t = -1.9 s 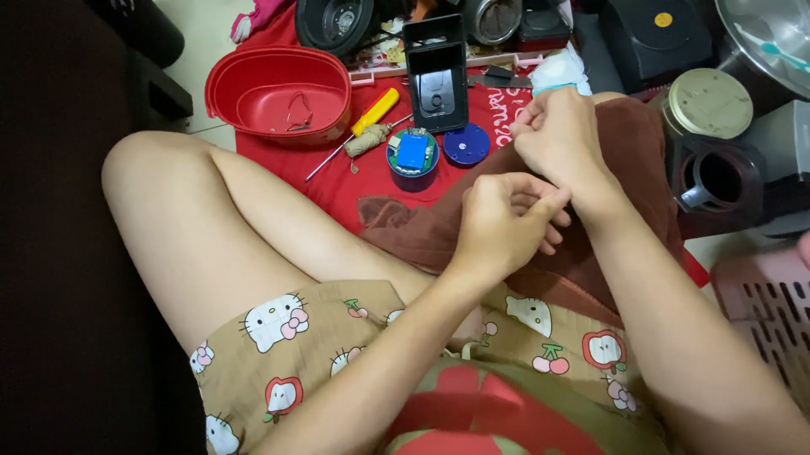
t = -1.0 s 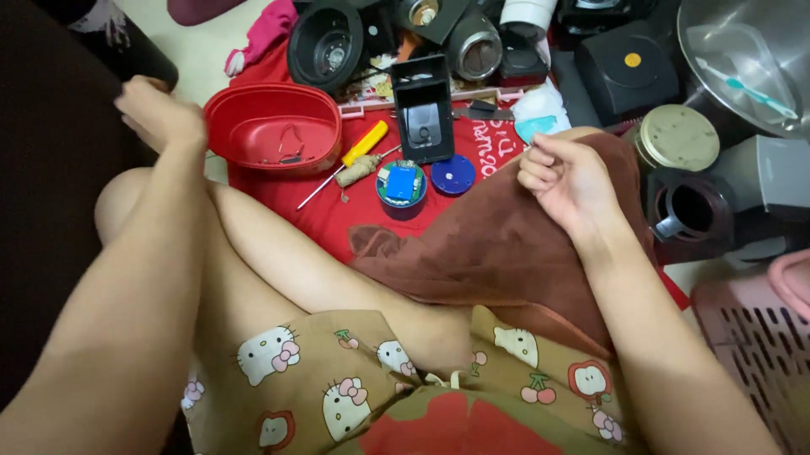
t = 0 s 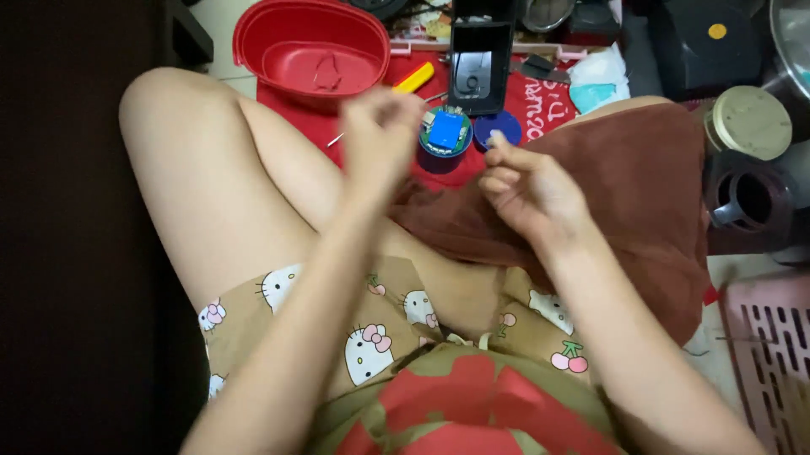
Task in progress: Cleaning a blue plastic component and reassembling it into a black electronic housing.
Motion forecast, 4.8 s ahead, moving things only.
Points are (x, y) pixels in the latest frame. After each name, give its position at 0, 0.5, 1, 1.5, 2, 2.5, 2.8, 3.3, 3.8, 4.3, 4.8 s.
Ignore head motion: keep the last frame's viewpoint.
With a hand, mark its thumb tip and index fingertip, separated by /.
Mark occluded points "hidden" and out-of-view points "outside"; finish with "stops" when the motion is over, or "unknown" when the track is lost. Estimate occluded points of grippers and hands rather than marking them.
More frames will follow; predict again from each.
round blue plastic cover: (497, 129) (497, 129) (497, 129) (497, 129) (491, 110) (522, 84) (554, 124) (610, 132) (594, 128) (574, 130) (572, 131)
tiny white plastic button: hidden hidden hidden (445, 157) hidden hidden hidden hidden hidden hidden (454, 105)
left hand: (416, 108)/(421, 106) (470, 163)/(466, 155) (454, 159)/(453, 156) (433, 153)/(435, 153) (439, 155)/(441, 148) (438, 153)/(439, 146) (441, 122)/(440, 115) (509, 133)/(505, 121) (496, 124)/(491, 113) (429, 115)/(439, 87) (445, 115)/(450, 99)
right hand: (503, 139)/(497, 139) (472, 150)/(471, 160) (454, 147)/(461, 176) (442, 142)/(451, 165) (480, 137)/(517, 116) (526, 85)/(542, 95) (620, 105)/(505, 139) (685, 129)/(550, 142) (657, 107)/(554, 148) (642, 108)/(532, 150) (638, 108)/(530, 152)

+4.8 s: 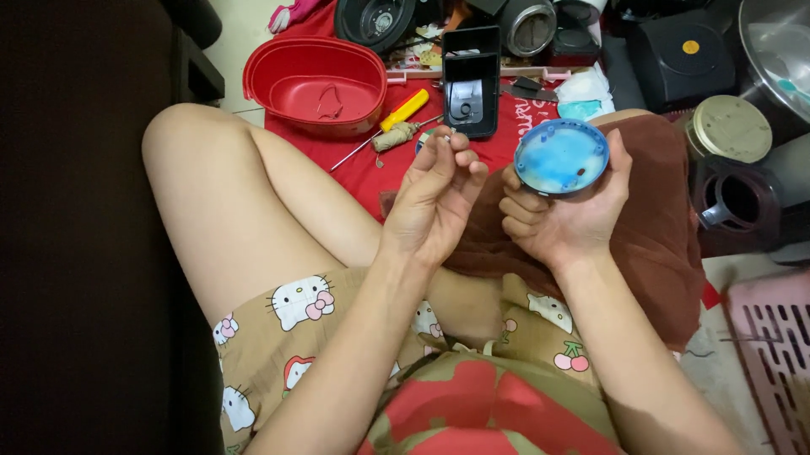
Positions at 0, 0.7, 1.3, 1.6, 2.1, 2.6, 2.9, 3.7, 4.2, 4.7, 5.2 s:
round blue plastic cover: (562, 157) (576, 157) (545, 171) (539, 176) (540, 175) (533, 175) (499, 180) (473, 195) (488, 206) (479, 178) (480, 160)
left hand: (440, 147)/(445, 133) (480, 144)/(481, 127) (531, 124)/(526, 116) (536, 135)/(531, 124) (542, 133)/(544, 128) (537, 145)/(528, 143) (493, 147)/(496, 152) (457, 169)/(458, 168) (471, 179)/(472, 176) (457, 159)/(459, 157) (439, 162)/(445, 158)
right hand: (622, 133)/(523, 178) (629, 133)/(542, 176) (612, 135)/(514, 194) (598, 140)/(521, 189) (591, 137)/(528, 187) (586, 140)/(512, 187) (543, 140)/(494, 208) (641, 193)/(639, 188) (624, 192)/(646, 178) (503, 194)/(499, 179) (469, 183)/(458, 178)

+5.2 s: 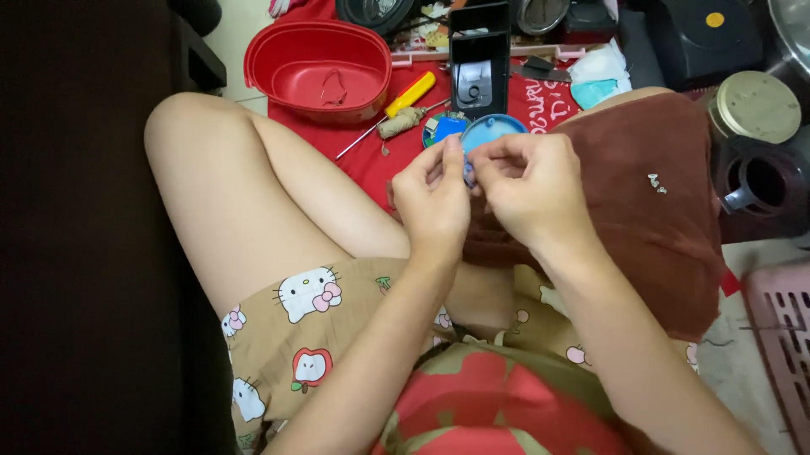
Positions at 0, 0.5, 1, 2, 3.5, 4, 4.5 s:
round blue plastic cover: (494, 142) (498, 163) (495, 185) (481, 176) (490, 186) (491, 183) (490, 175)
left hand: (450, 144)/(456, 140) (465, 160)/(473, 149) (463, 172)/(477, 175) (451, 157)/(455, 157) (458, 172)/(459, 170) (453, 171)/(450, 168) (454, 167)/(462, 168)
right hand: (482, 166)/(470, 160) (498, 171)/(487, 146) (497, 195)/(480, 182) (482, 201)/(477, 179) (519, 199)/(514, 188) (515, 174)/(523, 156) (511, 172)/(513, 148)

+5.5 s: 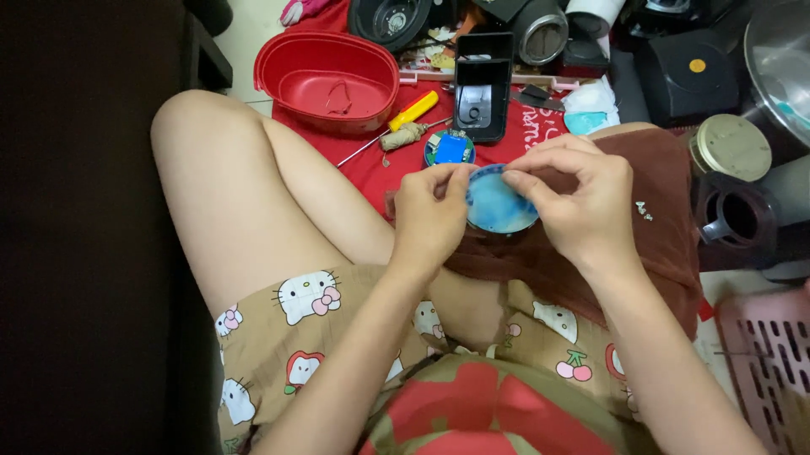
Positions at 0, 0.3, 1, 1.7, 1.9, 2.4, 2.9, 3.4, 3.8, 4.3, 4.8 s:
round blue plastic cover: (501, 200) (514, 200) (510, 180) (526, 175) (520, 180) (515, 186) (521, 195) (489, 173) (501, 164) (513, 143) (502, 138)
tiny white plastic button: hidden hidden hidden hidden hidden hidden hidden hidden (496, 186) (489, 180) (479, 175)
left hand: (463, 173)/(478, 174) (474, 171)/(489, 173) (482, 185)/(497, 139) (499, 181)/(509, 179) (496, 183)/(506, 182) (494, 189)/(505, 186) (499, 191)/(511, 191) (472, 182)/(473, 155) (474, 185)/(486, 163) (478, 159)/(498, 163) (472, 163)/(498, 163)
right hand: (513, 182)/(513, 170) (511, 172)/(510, 166) (532, 147)/(532, 144) (519, 177)/(520, 162) (520, 187)/(518, 166) (511, 202)/(514, 187) (518, 209)/(521, 192) (513, 194)/(513, 178) (509, 197)/(503, 170) (510, 187)/(505, 173) (500, 176)/(491, 170)

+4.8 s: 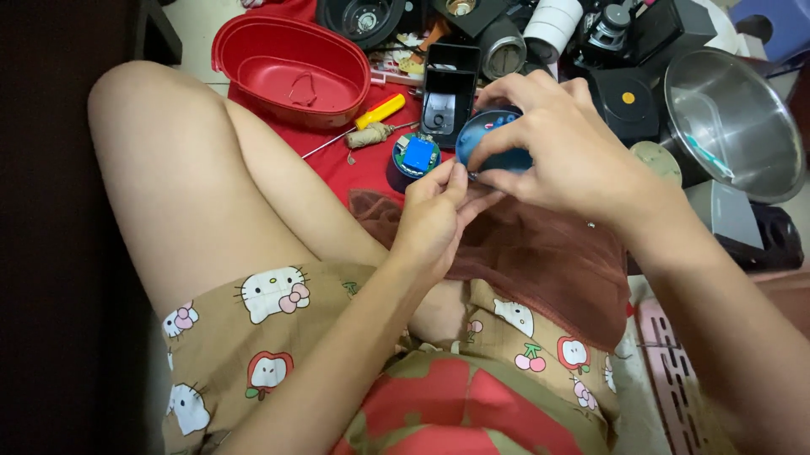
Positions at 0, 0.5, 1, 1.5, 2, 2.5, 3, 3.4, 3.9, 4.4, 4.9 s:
round blue plastic cover: (494, 143) (497, 131) (505, 127) (518, 127) (515, 128) (500, 123) (522, 155) (522, 178) (523, 179) (509, 166) (504, 169)
left hand: (461, 165)/(485, 167) (459, 161)/(477, 148) (465, 160)/(477, 139) (483, 168)/(481, 144) (480, 168)/(481, 144) (464, 160)/(480, 145) (473, 162)/(482, 150) (489, 180)/(485, 165) (492, 182)/(485, 167) (475, 172)/(473, 156) (470, 173)/(470, 160)
right hand: (491, 180)/(483, 173) (494, 183)/(495, 162) (488, 180)/(487, 159) (494, 179)/(498, 168) (500, 181)/(496, 168) (529, 146)/(546, 108) (561, 168)/(596, 123) (610, 197)/(621, 183) (630, 228)/(631, 218) (646, 215)/(650, 218) (631, 228)/(632, 221)

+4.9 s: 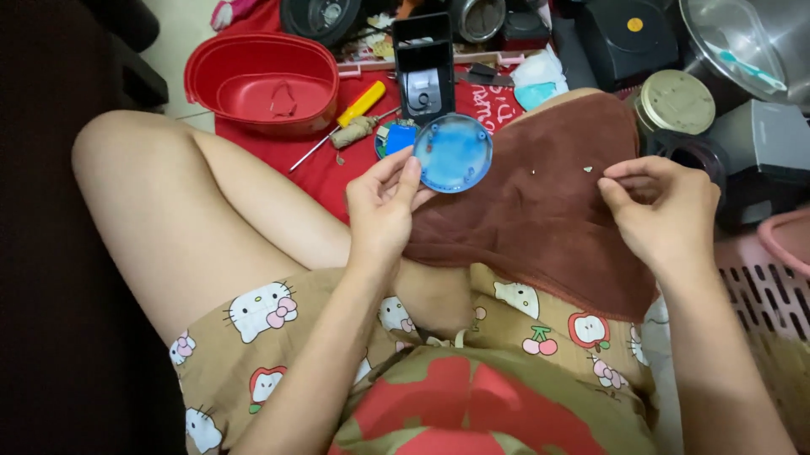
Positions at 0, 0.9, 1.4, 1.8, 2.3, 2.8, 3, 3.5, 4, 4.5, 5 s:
round blue plastic cover: (452, 153) (442, 154) (417, 149) (411, 147) (401, 134) (409, 130) (409, 129) (412, 131) (410, 133) (421, 137) (421, 144)
left hand: (413, 165)/(418, 149) (405, 166)/(409, 151) (378, 159)/(383, 147) (373, 158)/(380, 146) (368, 151)/(368, 134) (378, 149)/(375, 129) (378, 148)/(374, 127) (382, 150)/(375, 128) (380, 150)/(373, 131) (391, 154)/(386, 136) (394, 158)/(388, 142)
right hand: (612, 188)/(613, 181) (551, 164)/(547, 158) (438, 198)/(441, 180) (433, 176)/(434, 169) (428, 152)/(418, 147) (414, 134)/(402, 153) (416, 148)/(394, 154) (434, 153)/(407, 164) (429, 162)/(416, 177) (426, 182)/(407, 184) (422, 172)/(399, 179)

